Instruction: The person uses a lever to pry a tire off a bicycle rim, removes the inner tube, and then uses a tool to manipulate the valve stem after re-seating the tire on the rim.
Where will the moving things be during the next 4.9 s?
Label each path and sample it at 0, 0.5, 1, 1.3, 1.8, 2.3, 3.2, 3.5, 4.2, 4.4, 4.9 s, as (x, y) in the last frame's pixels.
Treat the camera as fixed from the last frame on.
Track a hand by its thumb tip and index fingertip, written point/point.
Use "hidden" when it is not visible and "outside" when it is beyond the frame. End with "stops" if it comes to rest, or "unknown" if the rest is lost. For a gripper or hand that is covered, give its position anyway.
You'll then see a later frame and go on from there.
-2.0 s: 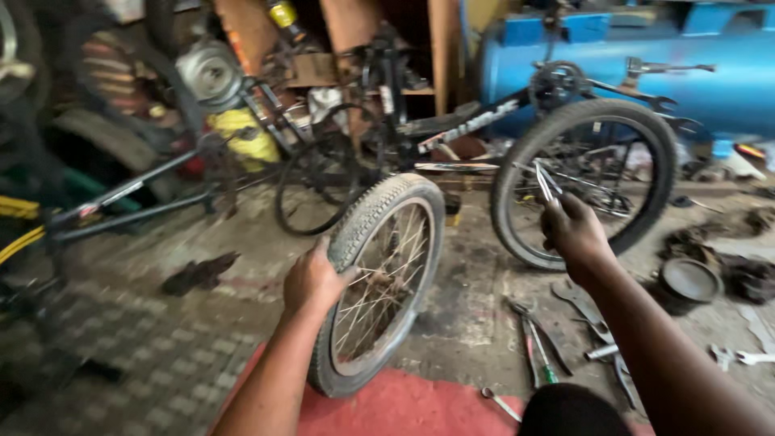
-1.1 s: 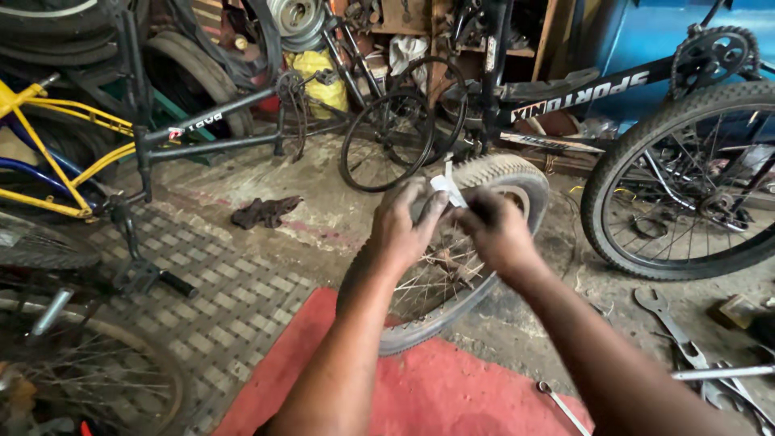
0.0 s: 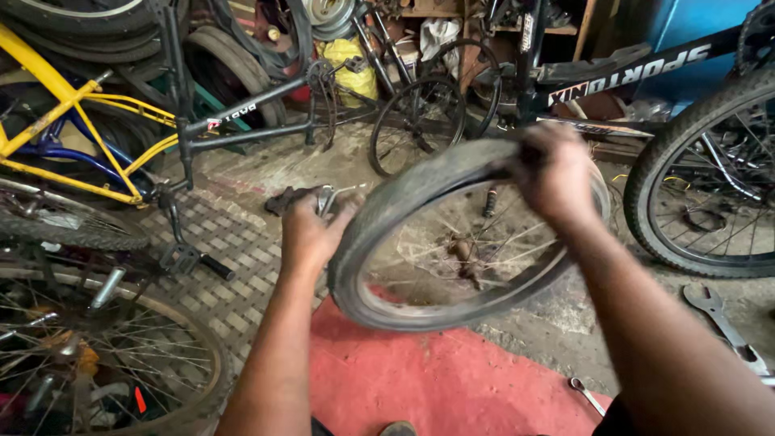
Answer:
bicycle wheel with knobby tire: (465, 240) (473, 251) (498, 245) (496, 246) (482, 242) stops
metal tire lever: (325, 200) (381, 190) (440, 180) (424, 175) hidden hidden hidden hidden hidden hidden hidden
metal tire lever: (344, 191) (420, 181) (455, 163) (444, 166) (411, 178) (401, 175) (408, 175) stops
left hand: (357, 202)/(332, 205) (441, 232)/(414, 189) (449, 189)/(446, 184) (454, 189)/(428, 174) (423, 213)/(405, 184) (406, 210)/(386, 191) (413, 211)/(394, 188) stops
right hand: (494, 168)/(514, 153) (489, 216)/(490, 220) (431, 247)/(437, 234) (489, 222)/(485, 211) (451, 221)/(444, 217) (420, 218)/(406, 222) (422, 224)/(416, 229) (424, 230)/(422, 222) (425, 235)/(422, 228) (432, 222)/(419, 229) (428, 224)/(424, 225)

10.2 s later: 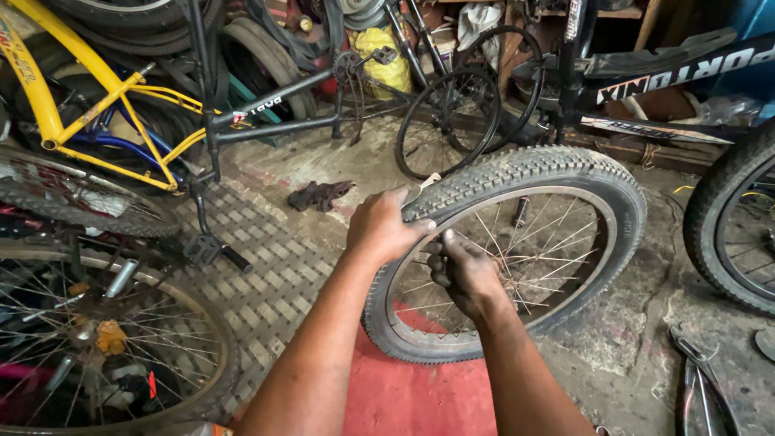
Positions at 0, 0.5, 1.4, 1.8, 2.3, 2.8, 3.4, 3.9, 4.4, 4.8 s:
bicycle wheel with knobby tire: (504, 257) (505, 258) (553, 258) (562, 249) (549, 266) (515, 282) (521, 281) (506, 285) (506, 295) (506, 289)
metal tire lever: hidden hidden (546, 172) (561, 171) (538, 169) (508, 180) (627, 211) (588, 210) (557, 215) (534, 218)
metal tire lever: (429, 182) (429, 182) (547, 163) (559, 158) (529, 158) (503, 156) (451, 184) (493, 163) (505, 173) (490, 167)
left hand: (431, 226)/(411, 192) (432, 226)/(411, 190) (559, 207)/(525, 171) (569, 199)/(537, 167) (538, 175)/(522, 161) (513, 190)/(525, 183) (475, 192)/(440, 194) (516, 212)/(477, 182) (523, 225)/(487, 187) (518, 216)/(477, 185)
right hand: (445, 236)/(435, 240) (444, 237)/(437, 241) (649, 324)/(640, 320) (626, 375)/(616, 365) (645, 190)/(643, 183) (488, 218)/(499, 206) (666, 226)/(665, 212) (609, 199)/(599, 200) (615, 206)/(575, 202) (578, 216)/(576, 221)

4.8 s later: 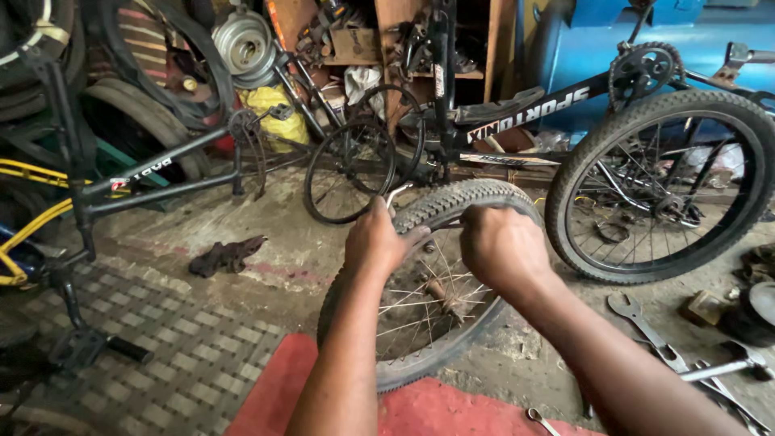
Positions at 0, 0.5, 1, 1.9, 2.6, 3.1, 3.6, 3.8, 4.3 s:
bicycle wheel with knobby tire: (434, 289) (423, 285) (419, 283) (431, 287) (409, 295) (380, 312) stops
metal tire lever: (446, 226) (434, 243) (423, 242) hidden (348, 311) stops
metal tire lever: (396, 194) (382, 195) (369, 201) (389, 195) (497, 220) (436, 230) (428, 236) (420, 238) (412, 247)
left hand: (426, 231)/(388, 210) (418, 235)/(373, 215) (407, 230)/(364, 219) (384, 202)/(386, 217) (355, 272)/(337, 219) (378, 257)/(345, 215) (386, 257)/(362, 227) (375, 251)/(357, 217) (374, 266)/(344, 216)
right hand: (472, 220)/(471, 225) (447, 262)/(442, 259) (437, 259)/(436, 249) (428, 241)/(434, 236) (511, 190)/(498, 182) (461, 239)/(457, 224) (452, 216)/(445, 218) (436, 244)/(433, 248) (456, 251)/(432, 242)

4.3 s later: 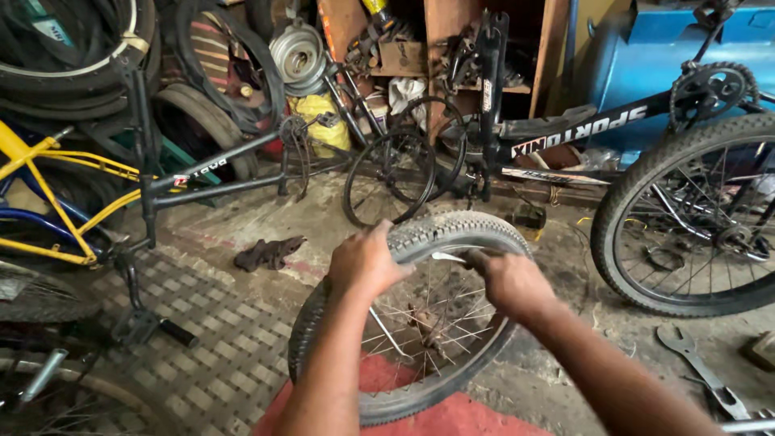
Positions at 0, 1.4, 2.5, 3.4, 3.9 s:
bicycle wheel with knobby tire: (414, 319) (417, 319) (415, 320) (412, 326) (430, 305)
metal tire lever: (449, 258) (454, 246) (483, 251) (470, 261) (410, 270)
left hand: (411, 274)/(385, 223) (411, 269)/(391, 229) (415, 263)/(399, 217) (418, 271)/(402, 222) (411, 252)/(378, 218)
right hand: (493, 265)/(469, 255) (447, 252)/(451, 233) (501, 251)/(499, 242) (480, 267)/(471, 276) (412, 278)/(409, 292)

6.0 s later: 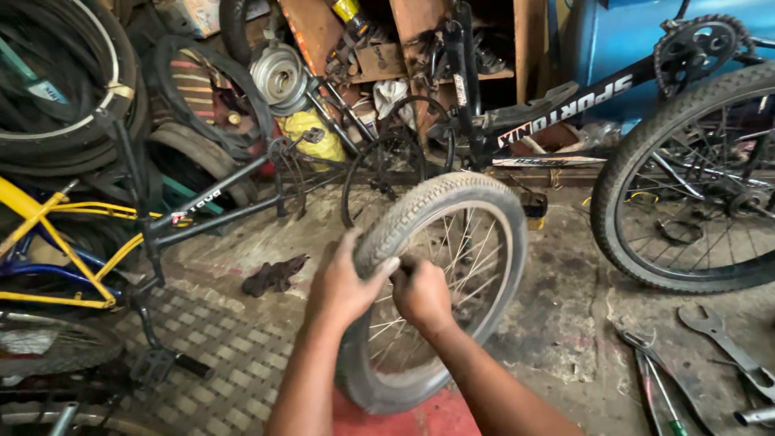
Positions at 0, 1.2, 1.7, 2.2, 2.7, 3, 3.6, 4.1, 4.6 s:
bicycle wheel with knobby tire: (431, 293) (399, 319) (400, 314) (400, 314) (386, 312) (386, 318) (381, 327) (385, 320) (392, 319)
metal tire lever: hidden hidden (422, 241) (392, 251) (392, 245) (437, 236) (374, 268) hidden hidden
left hand: (395, 264)/(354, 225) (390, 242)/(360, 224) (387, 248)/(361, 228) (368, 250)/(337, 233) (371, 258)/(342, 235) (367, 277)/(337, 245) (365, 264)/(340, 236) (356, 275)/(330, 242) (362, 260)/(340, 232)
right hand: (396, 267)/(395, 261) (375, 287)/(374, 281) (422, 241)/(423, 242) (394, 251)/(397, 250) (409, 249)/(403, 240) (438, 236)/(442, 239) (375, 269)/(376, 264) (461, 251)/(462, 258) (476, 278)/(473, 282)

